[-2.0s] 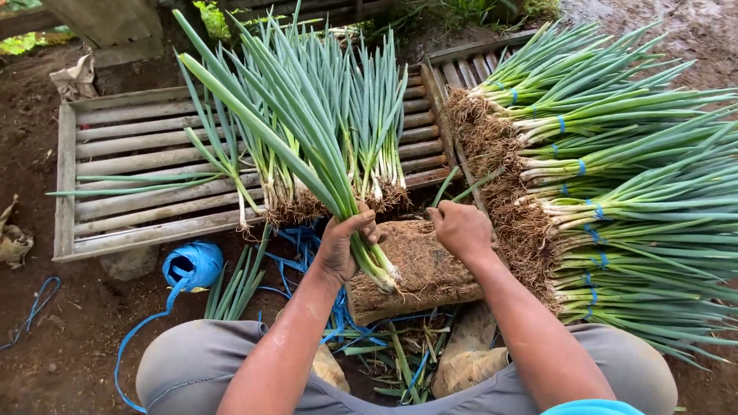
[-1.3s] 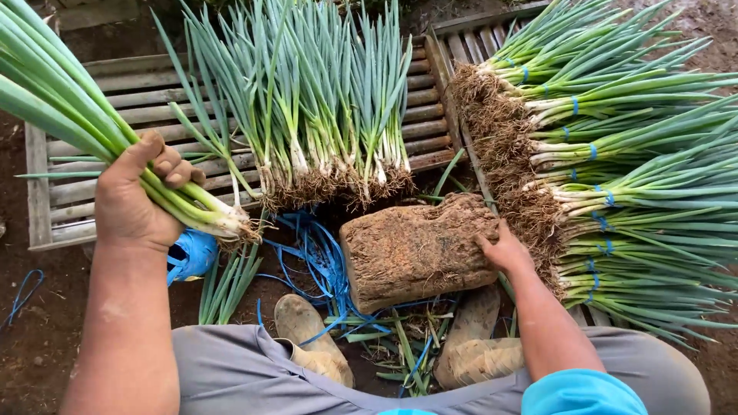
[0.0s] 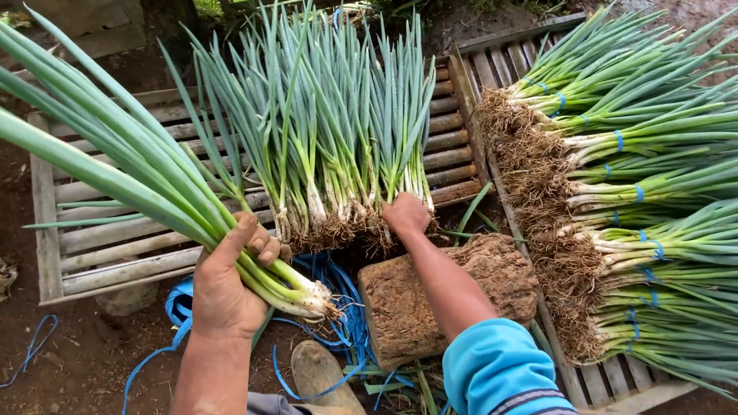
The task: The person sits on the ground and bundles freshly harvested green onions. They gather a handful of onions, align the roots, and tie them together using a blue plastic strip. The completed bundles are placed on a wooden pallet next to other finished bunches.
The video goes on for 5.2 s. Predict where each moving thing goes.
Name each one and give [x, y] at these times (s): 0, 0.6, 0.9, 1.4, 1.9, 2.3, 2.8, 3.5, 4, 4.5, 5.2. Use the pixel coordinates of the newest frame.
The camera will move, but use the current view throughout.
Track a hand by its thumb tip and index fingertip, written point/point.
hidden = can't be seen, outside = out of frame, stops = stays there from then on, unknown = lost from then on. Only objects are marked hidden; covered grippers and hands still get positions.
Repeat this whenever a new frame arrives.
bunch of green onions: [184, 207] [247, 233] [295, 237] [342, 245] [321, 248] [389, 299] [372, 296] [345, 288] [266, 232] [203, 223] [201, 201]
single green onion: [404, 144] [426, 193] [460, 218] [464, 218] [391, 213] [381, 164] [373, 298] hidden hidden hidden hidden
left hand: [248, 217]/[242, 219] [296, 234]/[291, 241] [341, 249]/[344, 252] [382, 263]/[398, 247] [367, 268]/[390, 264] [401, 300]/[446, 288] [394, 298]/[426, 277] [408, 295]/[399, 290] [337, 264]/[324, 264] [269, 252]/[248, 255] [269, 230]/[254, 235]
right hand: [388, 205]/[392, 212] [430, 246]/[426, 249] [464, 258]/[450, 262] [462, 308]/[439, 302] [454, 274]/[436, 273] [434, 200]/[431, 227] [449, 349]/[451, 336] [456, 358]/[447, 343] [440, 328]/[436, 298] [424, 284]/[420, 257] [351, 222]/[353, 222]

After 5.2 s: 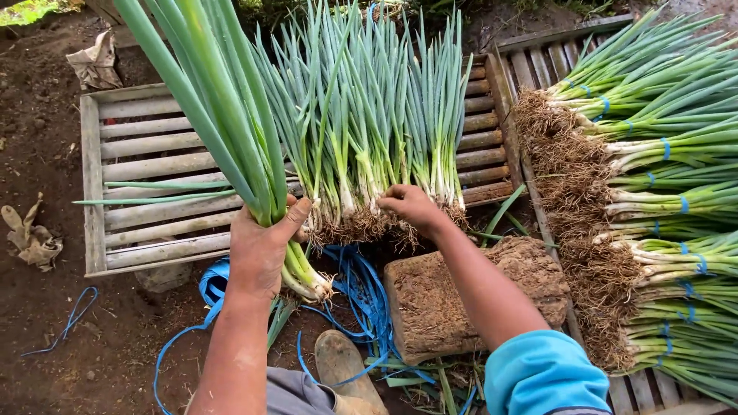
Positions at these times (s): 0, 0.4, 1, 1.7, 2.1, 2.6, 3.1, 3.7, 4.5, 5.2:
bunch of green onions: [248, 167] [271, 170] [293, 190] [210, 168] [203, 178] [221, 162] [285, 177] [351, 202] [329, 203] [276, 206]
single green onion: [386, 144] [427, 118] [328, 160] hidden hidden hidden hidden hidden hidden hidden
single green onion: hidden hidden hidden hidden hidden [404, 134] [451, 140] [381, 186] hidden hidden
left hand: [311, 202]/[293, 205] [338, 205]/[331, 202] [361, 233]/[338, 194] [294, 193]/[273, 186] [271, 187]/[248, 185] [293, 183]/[273, 178] [350, 198]/[330, 193] [411, 243]/[389, 214] [399, 248]/[387, 217] [356, 227]/[341, 202]
right hand: [381, 205]/[382, 205] [410, 209]/[412, 205] [387, 284]/[376, 266] [416, 250]/[415, 247] [413, 216]/[421, 203] [398, 208]/[405, 202] [436, 238]/[439, 226] [435, 312]/[429, 288] [442, 323]/[436, 300] [436, 319]/[449, 284]

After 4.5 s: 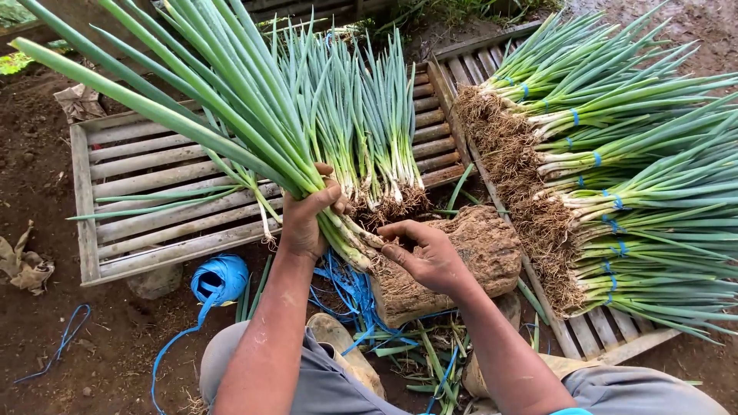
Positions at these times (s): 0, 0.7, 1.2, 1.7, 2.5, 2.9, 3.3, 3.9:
bunch of green onions: [277, 156] [233, 158] [219, 169] [192, 186] [220, 172] [223, 170] [236, 161] [264, 151]
left hand: [339, 187]/[329, 168] [302, 173]/[289, 158] [287, 163]/[274, 166] [244, 164]/[240, 175] [276, 167]/[273, 181] [275, 166]/[273, 177] [290, 170]/[285, 172] [325, 176]/[314, 162]
right hand: [383, 247]/[378, 231] [377, 241]/[383, 213] [382, 203]/[377, 198] [374, 223]/[373, 211] [374, 220]/[370, 218] [389, 225]/[393, 202] [392, 245]/[385, 248] [402, 234]/[395, 225]

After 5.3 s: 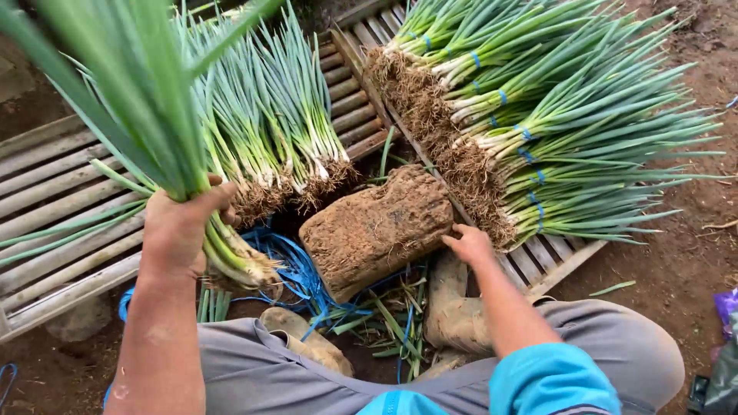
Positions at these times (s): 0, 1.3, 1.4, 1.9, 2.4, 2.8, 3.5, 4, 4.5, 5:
bunch of green onions: [167, 150] [202, 141] [194, 138] [312, 167] [340, 187] [332, 206] [284, 217] [123, 326] [157, 269] [252, 210]
single green onion: hidden hidden hidden [157, 195] [157, 195] [157, 195] [157, 195] [137, 204] [87, 179] [189, 95]
blue plastic strip: hidden hidden hidden [371, 213] [381, 229] [376, 236] [335, 251] [211, 296] [223, 262] [314, 222]
left hand: [233, 183]/[217, 181] [248, 150]/[241, 146] [257, 154]/[243, 148] [361, 211]/[353, 196] [388, 234]/[372, 220] [382, 249]/[364, 243] [331, 245]/[311, 240] [203, 297]/[190, 305] [221, 280]/[197, 286] [317, 233]/[299, 224]
right hand: [438, 240]/[455, 233] [388, 291]/[392, 294] [388, 285]/[390, 287] [402, 215]/[402, 219] [402, 227]/[400, 222] [388, 227]/[389, 223] [323, 230]/[325, 232] [189, 239]/[199, 230] [171, 218]/[165, 207] [321, 212]/[304, 182]

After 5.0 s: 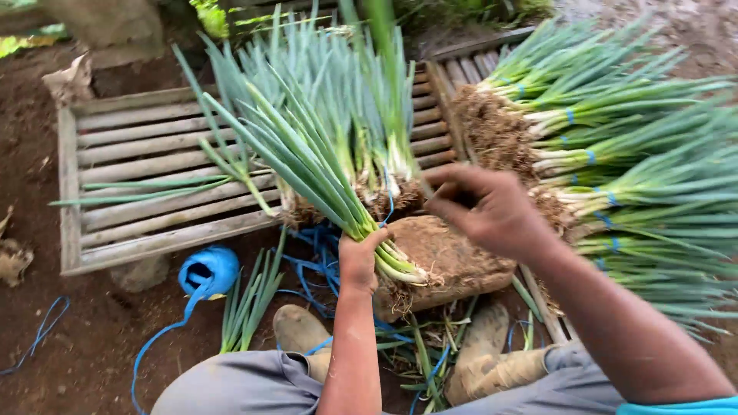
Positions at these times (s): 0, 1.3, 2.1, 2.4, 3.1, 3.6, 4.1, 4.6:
bunch of green onions: [329, 196] [369, 201] [404, 219] [406, 219] [431, 224] [428, 221] [419, 218] [414, 224]
blue plastic strip: [383, 222] [381, 212] [433, 255] [434, 258] [437, 250] [427, 253] [424, 257] [419, 259]
left hand: [385, 234]/[367, 221] [417, 232]/[409, 214] [427, 260]/[397, 244] [422, 263]/[384, 238] [424, 267]/[417, 255] [430, 262]/[432, 254] [427, 247]/[420, 257] [417, 253]/[409, 259]
right hand: [428, 211]/[421, 178] [465, 243]/[458, 232] [441, 256]/[446, 254] [436, 260]/[437, 259] [443, 253]/[444, 253] [431, 258]/[435, 256] [432, 271]/[426, 261] [426, 262]/[426, 258]

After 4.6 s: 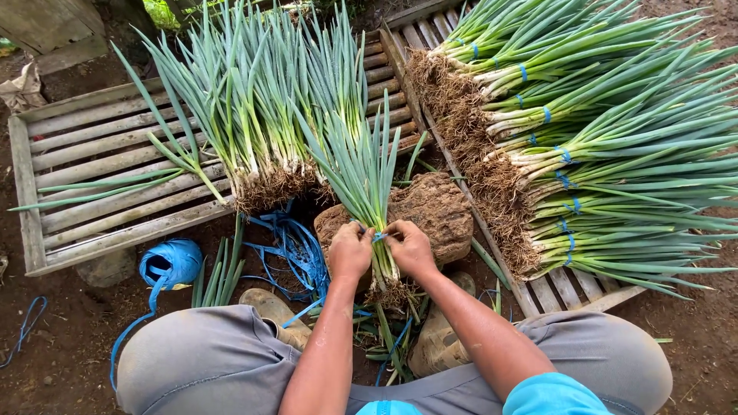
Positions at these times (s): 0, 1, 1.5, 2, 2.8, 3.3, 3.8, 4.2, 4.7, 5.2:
bunch of green onions: [369, 202] [373, 207] [376, 206] [379, 198] [393, 205] [369, 199] [356, 205] [368, 204] stops
blue plastic strip: [377, 236] [378, 238] [379, 240] [386, 234] [400, 246] [382, 235] [357, 240] [376, 235] stops
left hand: [374, 231]/[368, 238] [366, 240]/[367, 243] [366, 239]/[366, 243] [374, 230]/[374, 239] [394, 247]/[386, 252] [381, 234]/[376, 243] [362, 242]/[359, 248] [373, 245]/[371, 237] [361, 239]/[333, 234] [361, 235]/[356, 237]
right hand: [384, 240]/[383, 235] [398, 228]/[397, 231] [405, 229]/[403, 232] [405, 228]/[408, 232] [393, 239]/[394, 230] [391, 235]/[393, 231] [368, 253]/[366, 233] [386, 241]/[383, 234] [384, 235]/[384, 236] [391, 228]/[387, 232]

